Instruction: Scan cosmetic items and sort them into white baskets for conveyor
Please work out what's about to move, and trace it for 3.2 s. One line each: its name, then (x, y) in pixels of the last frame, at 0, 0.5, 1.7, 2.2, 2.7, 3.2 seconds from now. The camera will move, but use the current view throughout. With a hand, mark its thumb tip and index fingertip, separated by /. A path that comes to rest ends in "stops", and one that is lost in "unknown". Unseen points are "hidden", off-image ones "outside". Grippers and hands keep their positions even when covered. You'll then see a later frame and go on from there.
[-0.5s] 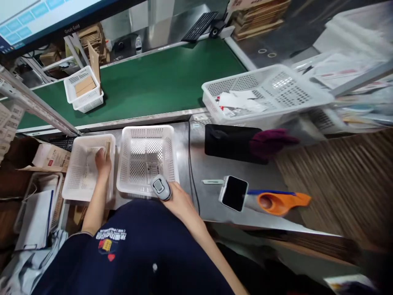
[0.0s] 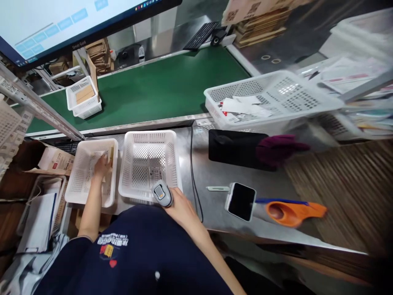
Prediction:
gray handheld barcode scanner: (161, 193) (164, 194) (170, 189) (178, 196) (173, 197) (168, 199)
flat tan cosmetic packet: (106, 161) (93, 162) (116, 178) stops
yellow beauty pouch: (111, 157) (111, 157) (103, 161) (113, 145) (150, 175) (150, 175)
pale cosmetic packet in clear wrap: hidden hidden (87, 173) (87, 173) (96, 169) hidden
left hand: (111, 162)/(107, 155) (92, 159)/(90, 158) (115, 162)/(117, 165) (119, 166)/(121, 160) (98, 173)/(94, 169) unknown
right hand: (163, 202)/(163, 195) (164, 202)/(163, 194) (162, 194)/(166, 188) (169, 200)/(176, 196) unknown

